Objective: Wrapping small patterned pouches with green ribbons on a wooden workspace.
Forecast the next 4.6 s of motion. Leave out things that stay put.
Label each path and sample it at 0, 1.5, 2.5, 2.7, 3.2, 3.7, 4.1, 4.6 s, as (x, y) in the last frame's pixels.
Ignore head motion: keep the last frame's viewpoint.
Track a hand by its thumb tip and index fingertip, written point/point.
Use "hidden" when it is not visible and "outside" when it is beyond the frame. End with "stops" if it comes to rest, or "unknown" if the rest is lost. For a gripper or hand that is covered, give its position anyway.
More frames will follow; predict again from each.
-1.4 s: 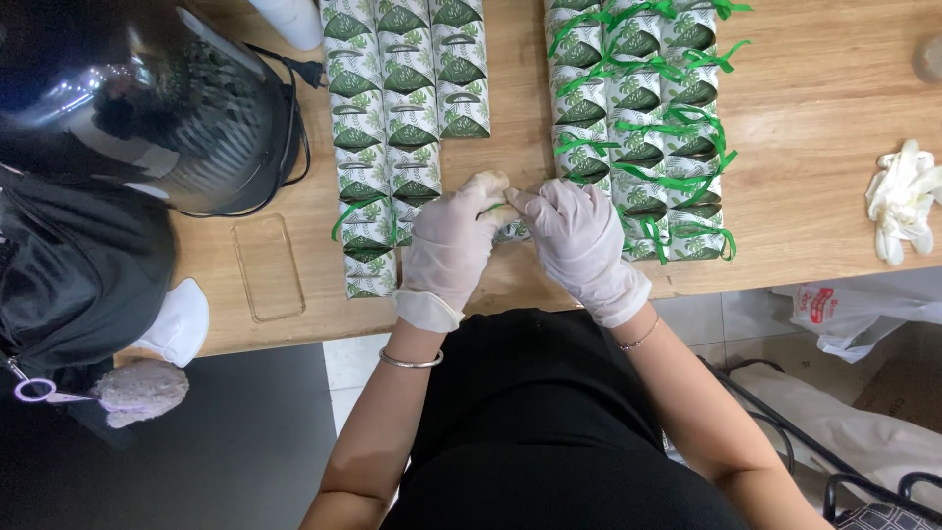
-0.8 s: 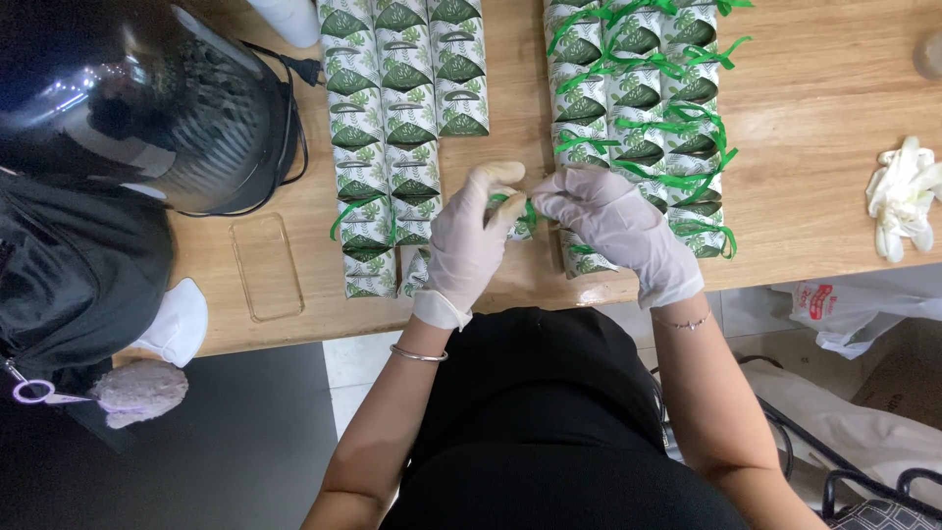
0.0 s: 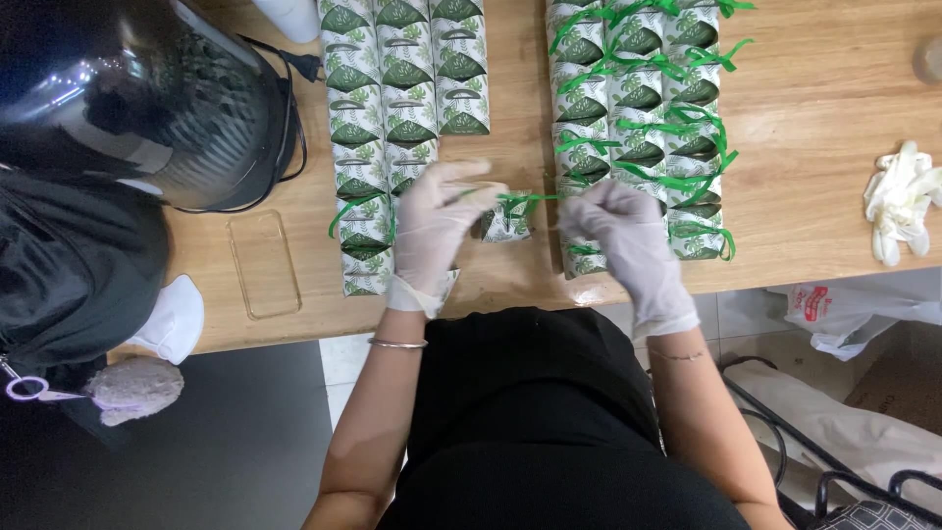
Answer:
green ribbon: (518, 199) (501, 210) (501, 224) (502, 226) (505, 214) stops
left hand: (498, 193)/(483, 166) (480, 221)/(465, 184) (457, 225)/(449, 236) (458, 228)/(455, 234) (485, 208)/(499, 199) (490, 209)/(497, 195) (495, 212)/(496, 197) (505, 226)/(492, 173)
right hand: (572, 205)/(570, 212) (515, 224)/(532, 190) (561, 221)/(569, 219) (561, 222)/(561, 231) (529, 195)/(521, 198) (521, 202)/(514, 199) (522, 202)/(530, 190) (512, 212)/(518, 190)

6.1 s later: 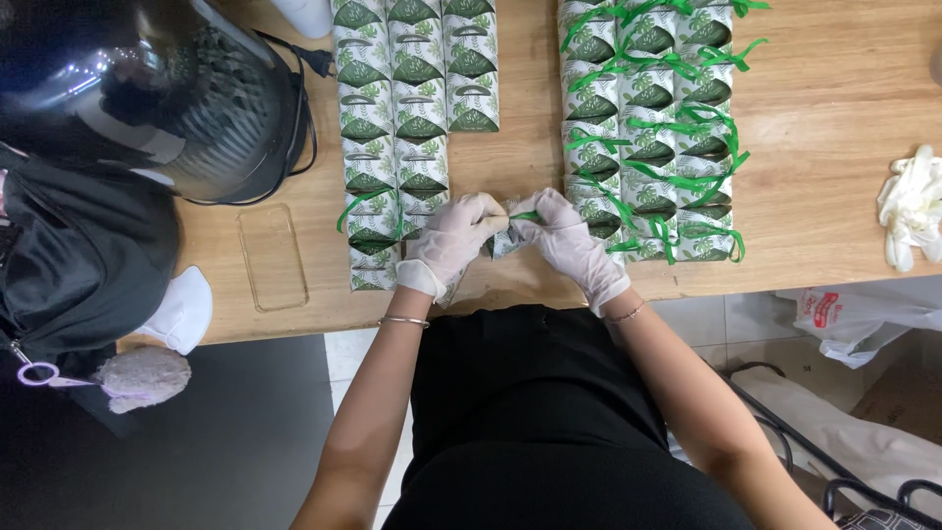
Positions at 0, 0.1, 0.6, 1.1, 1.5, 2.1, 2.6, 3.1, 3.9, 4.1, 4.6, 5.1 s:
leaf-patterned pouch: (508, 236) (508, 232) (504, 231) (502, 226) (504, 227) (501, 223) (499, 223) (497, 222) (537, 30) (534, 13) outside outside
green ribbon: (521, 216) (518, 210) (513, 213) (507, 213) (515, 217) (503, 222) (502, 222) (499, 220) (535, 28) (531, 13) hidden hidden
left hand: (504, 223)/(499, 219) (503, 222)/(500, 221) (503, 215)/(511, 216) (495, 210)/(501, 211) (504, 220)/(508, 218) (474, 212)/(479, 208) (457, 213)/(454, 217) (433, 220)/(422, 195) (449, 225)/(448, 216) (436, 224)/(434, 216) (441, 227)/(439, 213) (472, 152)/(483, 84)
right hand: (518, 222)/(514, 216) (524, 213)/(534, 205) (513, 227)/(516, 224) (546, 207)/(572, 180) (515, 230)/(521, 228) (544, 230)/(545, 233) (554, 228)/(553, 233) (543, 217)/(553, 196) (559, 30)/(562, 6) outside outside (766, 1)/outside

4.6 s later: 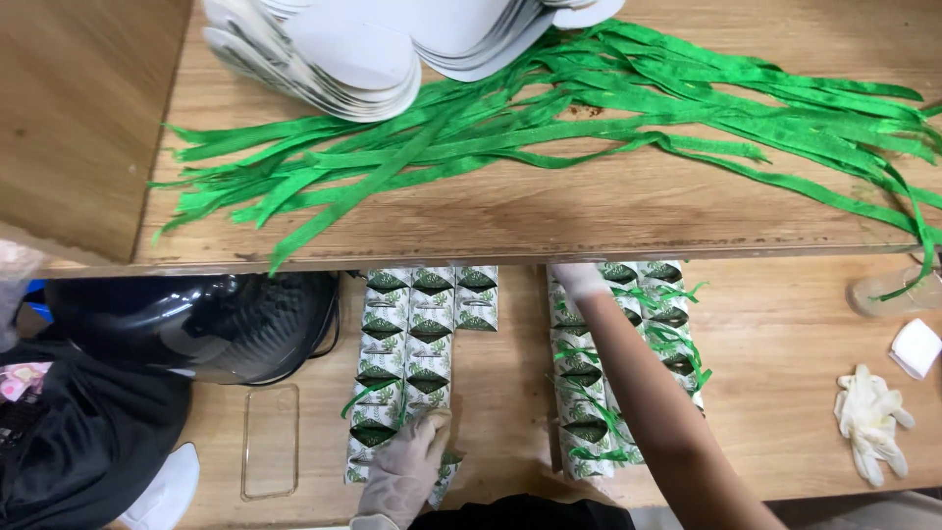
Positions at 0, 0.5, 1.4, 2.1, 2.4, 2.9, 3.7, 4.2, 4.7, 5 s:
leaf-patterned pouch: (523, 251) (516, 286) stops
leaf-patterned pouch: (477, 309) (477, 309) (477, 309) (477, 309) (477, 309) (477, 309) (465, 305) (510, 371) (504, 397) (506, 399)
green ribbon: hidden hidden (658, 141) outside (535, 449) (528, 410) (716, 424) (566, 381) (533, 370) (512, 394)
left hand: (442, 434)/(441, 417) (485, 449)/(495, 395) (599, 216)/(625, 85) outside (380, 462)/(419, 476) (389, 447)/(393, 467) (458, 303)/(457, 283) (509, 381)/(500, 373) (501, 403)/(498, 392) (503, 413)/(499, 396)
right hand: (557, 238)/(561, 223) (699, 367)/(700, 335) (712, 93)/(758, 88) (883, 493)/outside (760, 456)/(750, 455) (687, 404)/(688, 380) (923, 454)/(885, 463) (576, 384)/(571, 380) (518, 396)/(522, 391) (509, 403)/(524, 388)

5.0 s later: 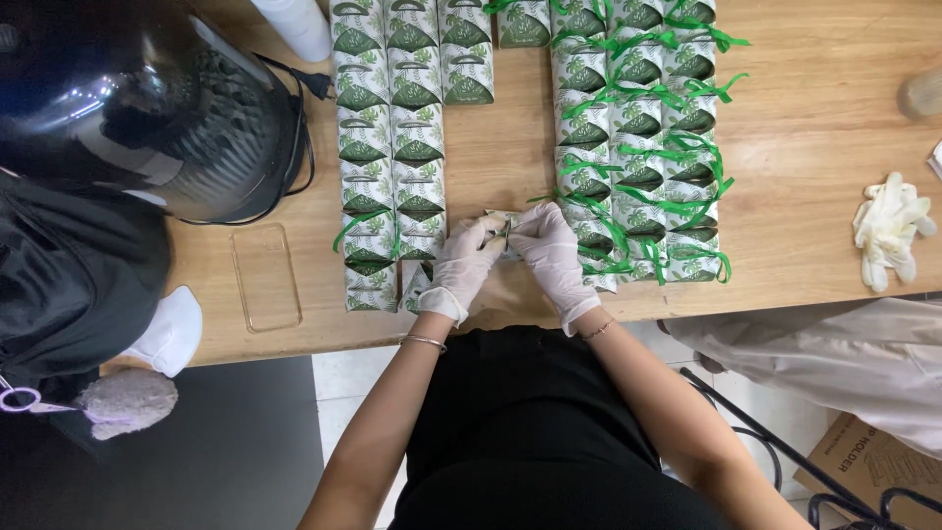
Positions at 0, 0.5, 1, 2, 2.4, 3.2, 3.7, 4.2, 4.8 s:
leaf-patterned pouch: (506, 236) (498, 237) (505, 235) (516, 244) (518, 247) (510, 268) (508, 270) (515, 263) (506, 257)
green ribbon: (512, 225) (497, 237) (516, 236) (531, 249) (543, 220) (529, 218) (518, 229) (512, 244) (511, 229)
left hand: (503, 244)/(499, 227) (465, 231)/(460, 241) (473, 222)/(483, 224) (510, 226)/(513, 213) (513, 224)/(516, 215) (529, 233)/(492, 162) (518, 227)/(510, 234) (514, 243)/(504, 236) (499, 219)/(491, 229)
right hand: (509, 235)/(525, 219) (542, 248)/(543, 228) (569, 258)/(567, 241) (542, 248)/(536, 228) (552, 220)/(546, 217) (537, 227)/(530, 227) (520, 247)/(528, 200) (532, 242)/(516, 224) (574, 200)/(571, 191)

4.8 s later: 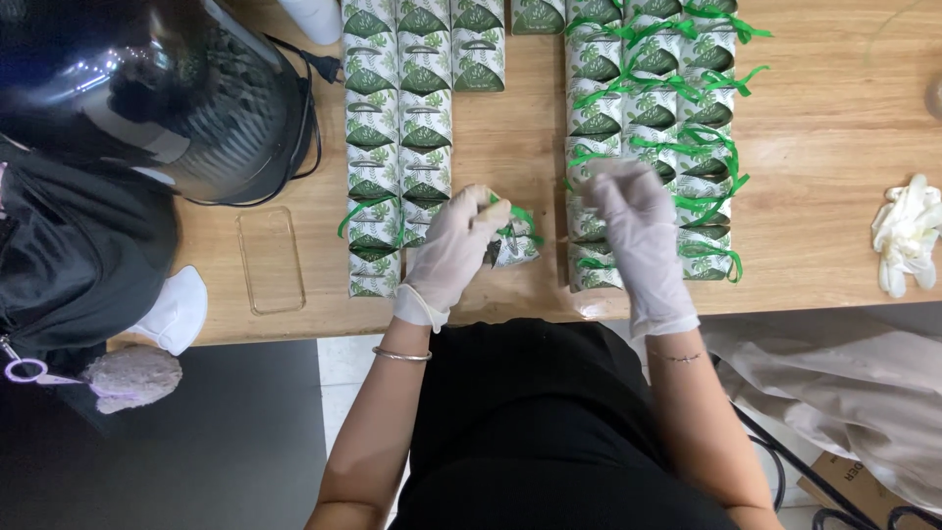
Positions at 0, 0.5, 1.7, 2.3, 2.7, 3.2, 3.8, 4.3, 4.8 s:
leaf-patterned pouch: (514, 243) (513, 246) (514, 231) (512, 233) (499, 229) (502, 233) (502, 236) (510, 224) (511, 217)
green ribbon: (520, 216) (522, 214) (514, 237) (512, 233) (507, 232) (501, 232) (502, 234) (510, 220) (499, 204)
left hand: (508, 206)/(500, 216) (504, 206)/(506, 219) (394, 228)/(383, 235) (379, 230)/(367, 238) (369, 232)/(358, 237) (489, 247)/(490, 210) (482, 237)/(463, 238) (490, 208)/(507, 206) (504, 200)/(508, 194)
right hand: (585, 188)/(582, 179) (531, 245)/(542, 192) (634, 245)/(646, 249) (653, 235)/(666, 241) (655, 224)/(663, 229) (515, 251)/(520, 220) (536, 234)/(540, 231) (542, 221)/(533, 221) (549, 194)/(545, 193)

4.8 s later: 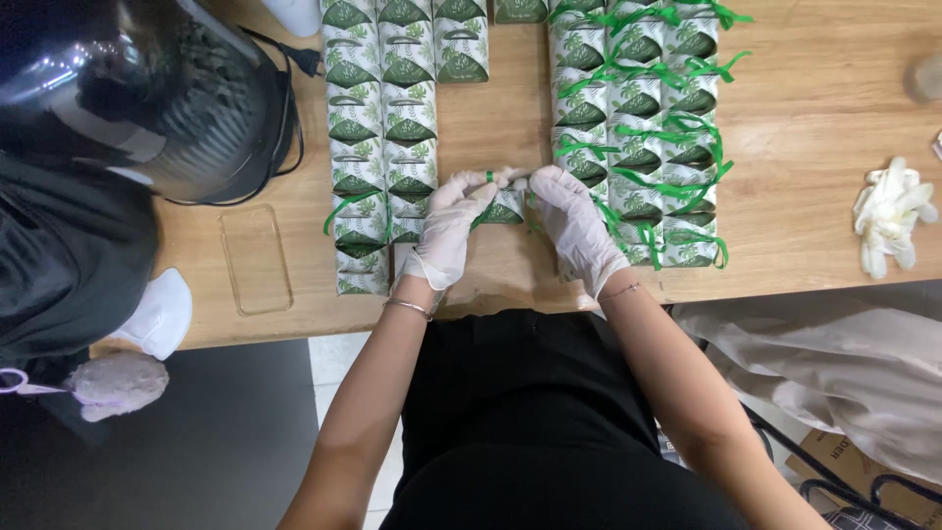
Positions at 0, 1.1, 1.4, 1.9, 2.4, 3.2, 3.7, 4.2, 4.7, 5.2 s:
leaf-patterned pouch: (503, 205) (503, 226) (503, 226) (504, 226) (503, 226) (506, 221) (503, 209) (500, 215) (505, 170) (522, 5)
green ribbon: (490, 191) (507, 203) (505, 203) (492, 228) (499, 210) (504, 210) (502, 209) (500, 212) (513, 155) outside
left hand: (496, 187)/(500, 181) (513, 219)/(510, 176) (507, 213)/(503, 202) (501, 203)/(501, 205) (505, 210)/(497, 208) (498, 209)/(502, 214) (475, 203)/(477, 209) (472, 214)/(471, 212) (437, 226)/(438, 217) (424, 250)/(415, 241)
right hand: (541, 180)/(537, 180) (519, 207)/(518, 197) (516, 209)/(516, 202) (516, 212)/(514, 200) (516, 213)/(512, 202) (511, 213)/(514, 214) (535, 208)/(539, 217) (535, 209)/(546, 206) (531, 161)/(524, 142) outside

